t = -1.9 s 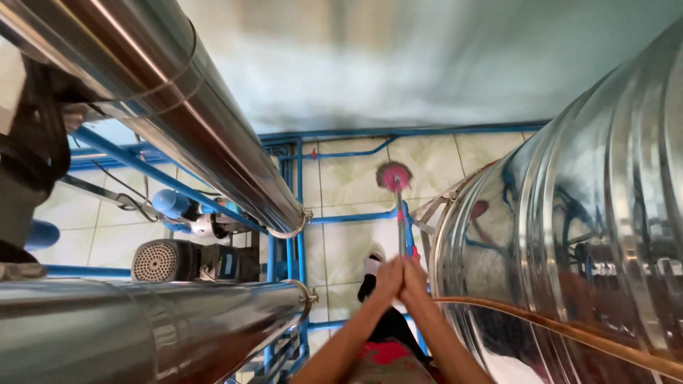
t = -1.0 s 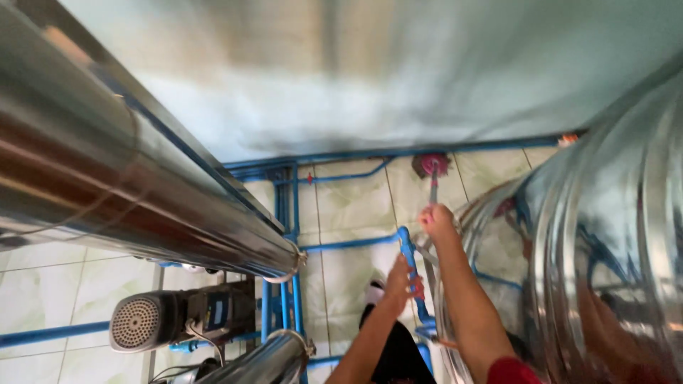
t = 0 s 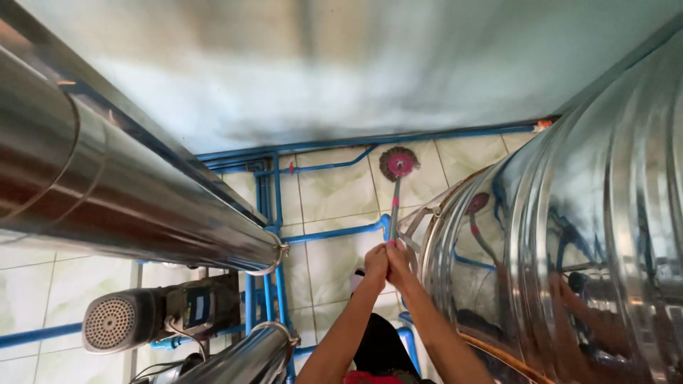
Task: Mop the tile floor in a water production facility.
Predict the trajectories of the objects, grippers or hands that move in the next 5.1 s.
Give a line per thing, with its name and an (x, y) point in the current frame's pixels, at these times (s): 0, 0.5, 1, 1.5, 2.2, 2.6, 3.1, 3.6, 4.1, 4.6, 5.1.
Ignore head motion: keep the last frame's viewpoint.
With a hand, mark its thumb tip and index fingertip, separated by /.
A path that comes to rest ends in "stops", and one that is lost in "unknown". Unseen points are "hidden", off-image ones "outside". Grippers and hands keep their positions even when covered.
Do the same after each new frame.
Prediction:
pink spin mop with gray handle: (396, 202) (365, 239) (357, 248) (327, 247) (309, 259) (309, 256) (340, 294) (365, 352) outside outside outside
left hand: (384, 250)/(390, 248) (376, 301)/(379, 293) (388, 312)/(394, 301) (352, 302)/(352, 292) (350, 296)/(355, 296) (342, 288)/(343, 285) (367, 330)/(373, 350) (402, 380)/outside outside outside outside
right hand: (387, 244)/(385, 243) (380, 293)/(381, 285) (385, 306)/(383, 298) (351, 296)/(351, 286) (346, 303)/(340, 297) (338, 292)/(334, 293) (378, 358)/(371, 351) outside outside outside outside

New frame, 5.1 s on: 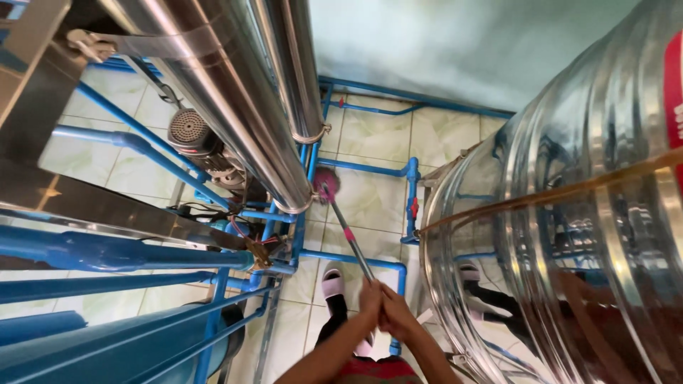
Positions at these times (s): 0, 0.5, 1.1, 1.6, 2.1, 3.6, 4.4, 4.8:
pink spin mop with gray handle: (349, 234) (339, 214) (348, 236) (347, 237) (340, 250) (375, 336) (380, 323) (371, 334)
left hand: (376, 279)/(373, 274) (359, 254)/(361, 250) (367, 283)/(366, 278) (369, 286)/(371, 283) (361, 292)/(361, 288) outside/(369, 380) (364, 372)/(369, 370) outside
right hand: (378, 289)/(369, 283) (361, 260)/(354, 255) (371, 290)/(363, 285) (368, 292)/(363, 289) (360, 305)/(358, 296) outside outside/(370, 381) outside

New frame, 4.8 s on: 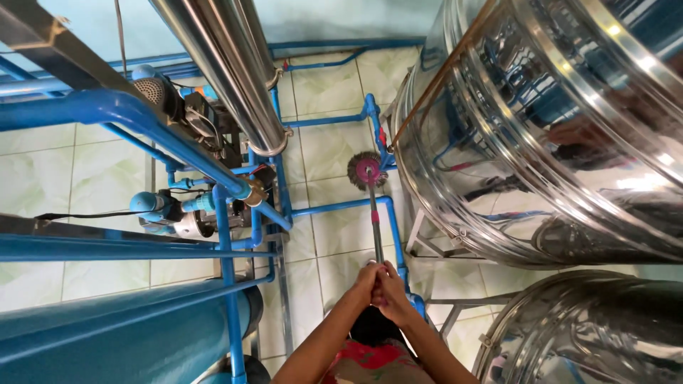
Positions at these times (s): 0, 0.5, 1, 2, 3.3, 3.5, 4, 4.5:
pink spin mop with gray handle: (375, 217) (379, 252) (373, 316) (398, 321) outside (352, 357) outside outside
left hand: (383, 264)/(384, 273) (390, 294)/(390, 289) (396, 358)/(398, 362) (409, 362)/(403, 354) outside outside outside outside
right hand: (380, 269)/(379, 261) (389, 339)/(391, 323) outside outside outside outside outside outside

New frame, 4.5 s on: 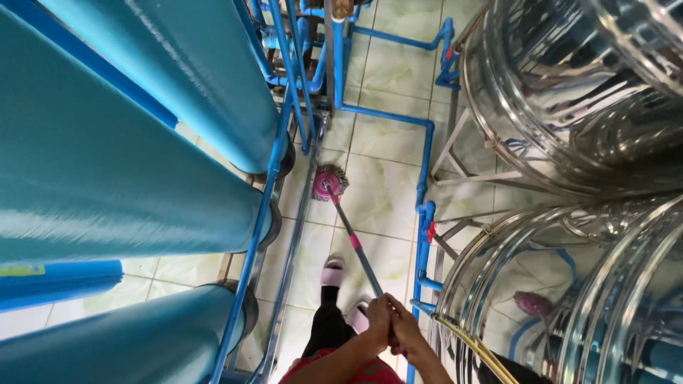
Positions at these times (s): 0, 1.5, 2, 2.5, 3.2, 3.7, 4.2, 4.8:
pink spin mop with gray handle: (354, 241) (351, 195) (384, 301) (403, 360) (411, 276) (410, 347) (422, 293) (411, 303)
left hand: (387, 294)/(394, 302) (366, 242)/(368, 255) (400, 356)/(402, 370) outside (416, 331)/(421, 335) outside (419, 350)/(418, 347) (427, 364)/(425, 370)
right hand: (391, 308)/(385, 295) (369, 253)/(365, 245) outside/(406, 382) outside (422, 334)/(414, 331) outside (427, 360)/(425, 358) outside/(432, 379)

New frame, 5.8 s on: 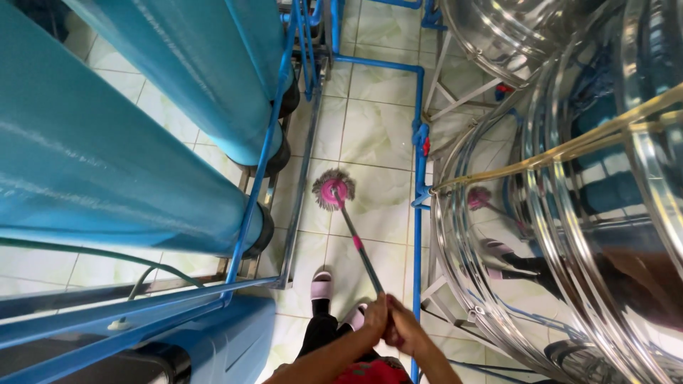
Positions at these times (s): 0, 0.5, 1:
pink spin mop with gray handle: (357, 242) (337, 218) (338, 233)
left hand: (381, 291)/(387, 308) (352, 271)/(357, 267) (365, 283)/(373, 293)
right hand: (387, 302)/(382, 294) (359, 274)/(352, 268) (373, 286)/(369, 282)

